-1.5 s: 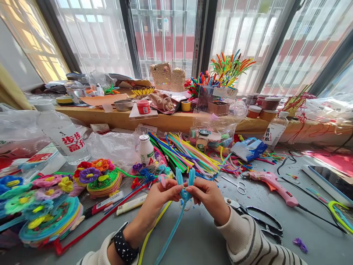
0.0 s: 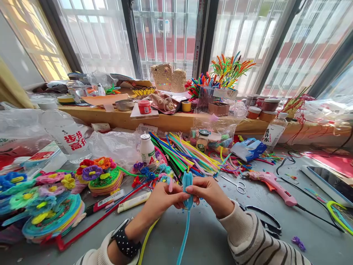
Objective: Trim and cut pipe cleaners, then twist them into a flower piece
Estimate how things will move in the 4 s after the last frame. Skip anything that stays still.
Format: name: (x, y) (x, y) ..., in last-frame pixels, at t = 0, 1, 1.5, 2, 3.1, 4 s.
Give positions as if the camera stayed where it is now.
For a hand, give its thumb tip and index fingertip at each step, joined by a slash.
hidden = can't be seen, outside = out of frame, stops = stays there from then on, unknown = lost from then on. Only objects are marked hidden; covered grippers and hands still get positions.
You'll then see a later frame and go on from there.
light blue pipe cleaner bundle: (188, 193) (191, 193) (194, 188) (193, 190) (187, 190) (193, 181)
left hand: (191, 194)/(189, 201) (192, 208)/(190, 210) (189, 196)/(188, 206) (189, 197)/(189, 204) (188, 200)/(181, 207) (175, 187)/(178, 186)
right hand: (186, 188)/(188, 195) (189, 183)/(190, 187) (198, 170)/(194, 182) (190, 179)/(189, 188) (185, 189)/(187, 197) (195, 175)/(195, 176)

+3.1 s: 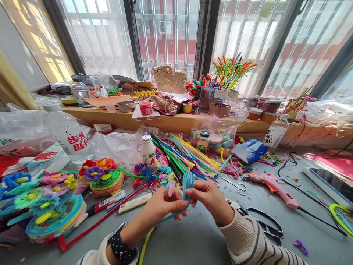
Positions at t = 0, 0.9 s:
light blue pipe cleaner bundle: (188, 191) (193, 183)
left hand: (189, 202)/(181, 208) (176, 189)/(179, 188)
right hand: (186, 191)/(188, 199) (195, 177)/(195, 178)

